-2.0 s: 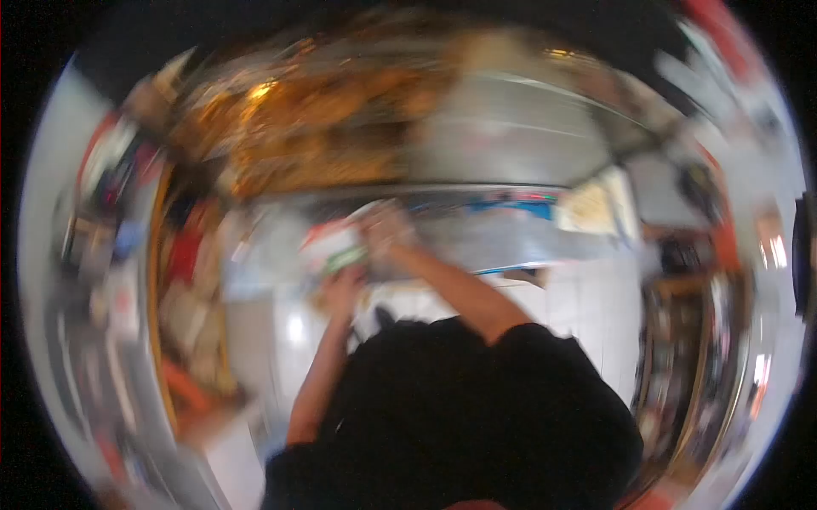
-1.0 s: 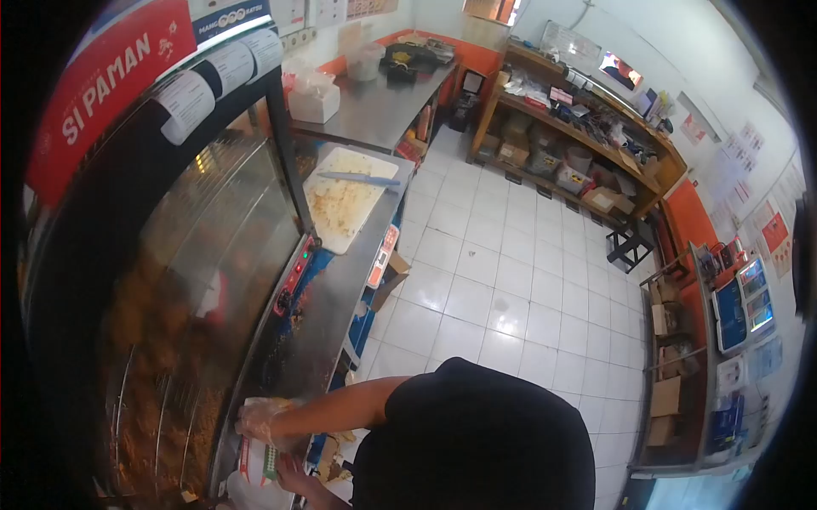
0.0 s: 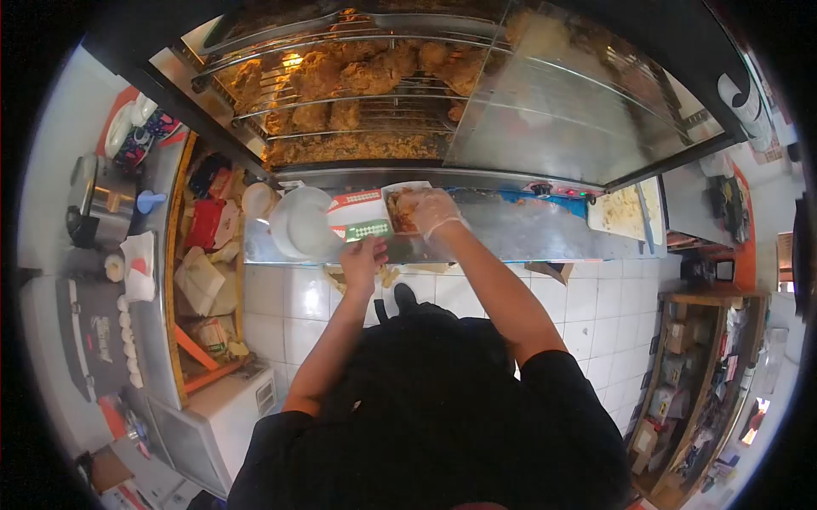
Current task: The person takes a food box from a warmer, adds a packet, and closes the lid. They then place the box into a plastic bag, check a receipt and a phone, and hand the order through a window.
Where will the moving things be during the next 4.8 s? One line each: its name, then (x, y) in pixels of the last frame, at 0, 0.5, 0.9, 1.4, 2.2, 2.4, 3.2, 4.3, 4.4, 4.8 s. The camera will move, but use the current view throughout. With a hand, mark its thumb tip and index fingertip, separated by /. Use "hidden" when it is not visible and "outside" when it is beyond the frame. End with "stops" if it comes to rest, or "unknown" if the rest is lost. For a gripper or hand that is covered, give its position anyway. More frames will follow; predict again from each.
clear plastic glove: (431, 212) (431, 213) (339, 237) (185, 234) (261, 151) (257, 156) hidden hidden hidden hidden
sliding glass warmer door: (555, 115) (555, 115) (555, 115) (555, 115) (555, 115) (555, 115) (555, 115) (642, 122) (659, 115) (706, 118)
left hand: (371, 236)/(375, 238) (441, 266)/(420, 256) (312, 240)/(293, 239) (183, 243)/(172, 222) (265, 157)/(265, 151) (265, 168)/(266, 161) (276, 333)/(281, 335) (535, 128)/(515, 102) (524, 119)/(499, 93) (462, 111)/(416, 91)
right hand: (409, 213)/(403, 202) (404, 195)/(406, 180) (322, 237)/(319, 216) (196, 230)/(196, 222) (258, 223)/(281, 227) (227, 210)/(242, 210) (405, 461)/(419, 449) (634, 374)/(637, 366) (638, 359)/(640, 351) (704, 247)/(705, 237)

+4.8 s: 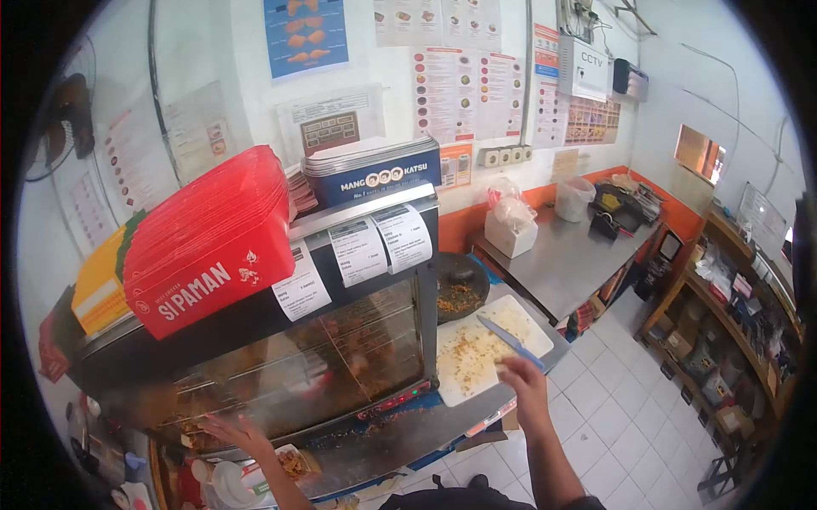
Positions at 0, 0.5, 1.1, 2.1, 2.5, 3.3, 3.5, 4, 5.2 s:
pink Si Paman food box: (310, 375) (310, 375) (310, 375) (310, 375) (310, 375) (310, 375) (310, 375) (310, 375) (340, 373)
sliding glass warmer door: (364, 351) (364, 351) (347, 352) hidden hidden hidden hidden (259, 389) (248, 390)
left hand: (237, 416)/(206, 415) (282, 406)/(263, 416) (344, 390)/(312, 381) (443, 373)/(408, 380) (488, 380)/(474, 374) (517, 368)/(503, 348) (439, 359)/(411, 347) (336, 390)/(291, 411) (283, 404)/(251, 414)
right hand: (505, 377)/(504, 364) (436, 254)/(450, 221) (435, 384)/(439, 369) (511, 405)/(513, 395) (561, 416)/(561, 408) (623, 426)/(620, 424) (589, 437)/(575, 432) (436, 409)/(426, 395) (350, 404)/(361, 368)

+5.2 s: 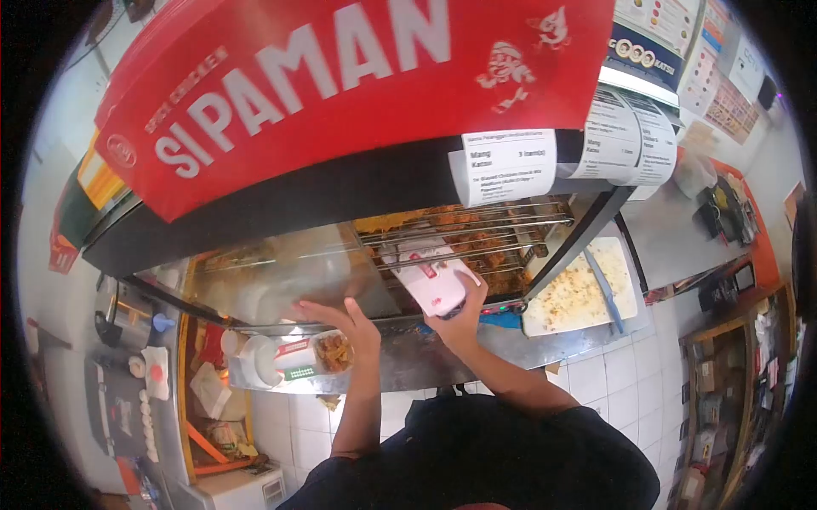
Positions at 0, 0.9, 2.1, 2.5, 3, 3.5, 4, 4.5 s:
pink Si Paman food box: (430, 274) (562, 352) (691, 362) (720, 317) (728, 251) (722, 229) (726, 222) (725, 214)
white paper receipt: (654, 147) (654, 147) (749, 311) (754, 311) (723, 263) (711, 241) stops
sliding glass warmer door: (306, 274) (467, 250) hidden hidden hidden hidden hidden hidden
left hand: (349, 299)/(303, 304) (470, 327)/(489, 311) (649, 339)/(674, 340) (697, 301)/(704, 300) (709, 244)/(711, 244) (715, 237)/(711, 225) (712, 227)/(710, 222) (712, 221)/(709, 218)
right hand: (430, 314)/(460, 275) (554, 398)/(587, 349) (748, 315)/(755, 299) (751, 321)/(758, 307) (727, 265)/(723, 260) (715, 236)/(711, 234) (721, 228)/(719, 226) (689, 160)/(686, 157)

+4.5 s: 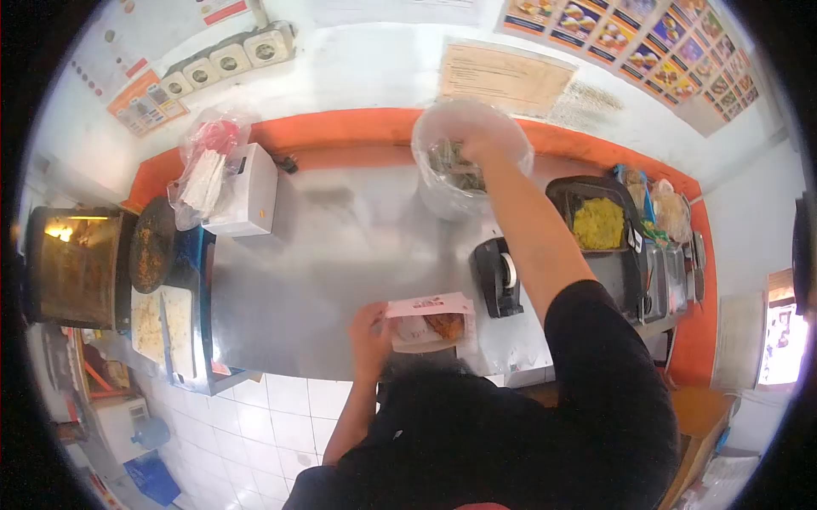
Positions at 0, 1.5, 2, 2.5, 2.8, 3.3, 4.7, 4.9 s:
small green packet: (457, 159) (446, 318) (446, 318) (446, 318) (446, 318) (446, 318) hidden hidden
small sauce packet: hidden (654, 195) (646, 193) (655, 191) (640, 184) (640, 184) (434, 335) hidden
left hand: (392, 317)/(385, 306) (391, 322)/(379, 315) (400, 327)/(387, 320) (386, 329)/(376, 319) (388, 326)/(380, 317) (383, 331)/(377, 321) (380, 335)/(376, 327) (391, 338)/(386, 331)
right hand: (457, 143)/(457, 137) (668, 231)/(668, 224) (643, 180)/(645, 183) (653, 183)/(653, 186) (638, 189)/(646, 191) (643, 184)/(647, 188) (479, 319)/(481, 312) (467, 325)/(469, 319)

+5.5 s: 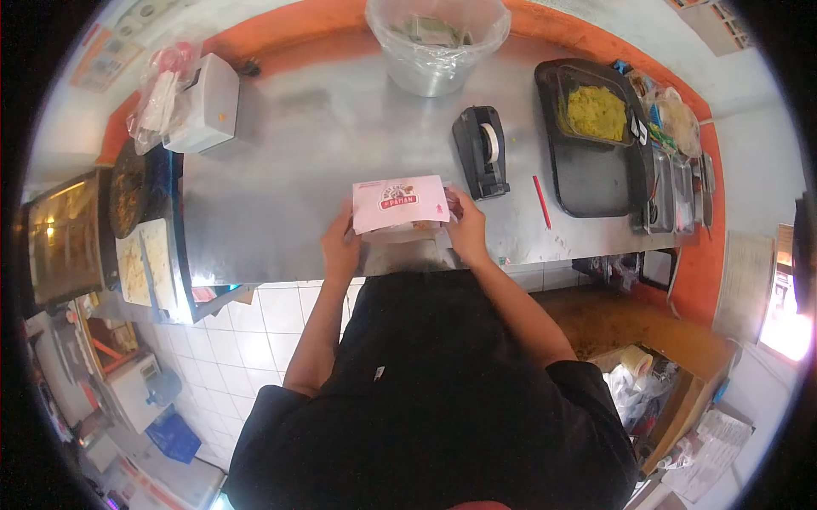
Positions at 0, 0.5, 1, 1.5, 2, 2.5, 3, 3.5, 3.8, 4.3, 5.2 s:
pink Si Paman food box: (401, 205) (398, 210) (399, 210) (414, 207) (417, 204) (424, 198) (400, 215) (488, 259) (572, 386) (603, 409) (598, 414)
white paper receipt: (452, 209) (452, 209) (452, 209) (452, 209) (452, 209) (452, 209) (474, 217) (506, 254) (545, 383) (577, 400) (578, 406)
left hand: (362, 226)/(353, 203) (366, 243)/(360, 213) (384, 248)/(382, 217) (398, 234)/(398, 179) (403, 232)/(397, 176) (421, 229)/(391, 173) (404, 226)/(364, 182) (471, 280)/(470, 219) (551, 390)/(589, 373) (591, 410)/(615, 407) (626, 416)/(625, 413)
right hand: (439, 219)/(444, 194) (432, 238)/(433, 207) (436, 236)/(430, 219) (500, 175)/(518, 165) (499, 202)/(499, 199) (427, 218)/(440, 219) (483, 226)/(496, 213) (518, 275)/(522, 263) (575, 384)/(567, 371) (594, 409)/(589, 404) (574, 473)/(574, 466)

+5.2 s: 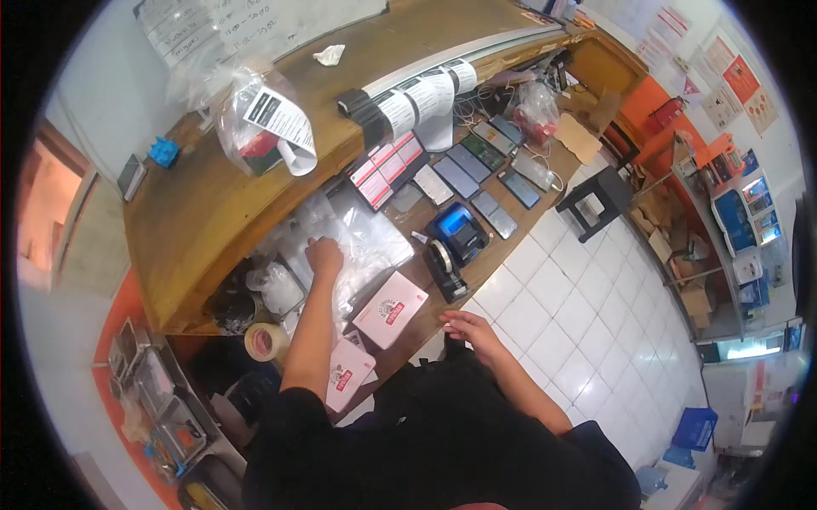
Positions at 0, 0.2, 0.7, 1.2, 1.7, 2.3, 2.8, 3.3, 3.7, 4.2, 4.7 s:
clear plastic bag: (342, 245) (349, 244) (496, 268) (544, 265) (525, 272) (496, 291) (499, 294) (501, 300) (509, 295) (508, 286) (493, 292)
left hand: (332, 245)/(332, 246) (340, 237)/(340, 241) (466, 296)/(456, 286) (481, 296)/(485, 291) (491, 283)/(492, 284) (497, 301)/(494, 302) (495, 321)/(482, 329) (479, 317)/(480, 312) (466, 312)/(465, 316) (461, 302)/(463, 321) (448, 326)/(434, 309)
right hand: (453, 321)/(446, 315) (456, 303)/(444, 295) (537, 273)/(516, 271) (589, 248)/(573, 256) (568, 249)/(570, 241) (504, 300)/(499, 301) (508, 300)/(503, 305) (519, 284)/(520, 275) (541, 274)/(543, 273) (537, 254)/(545, 252) (516, 262)/(519, 256)

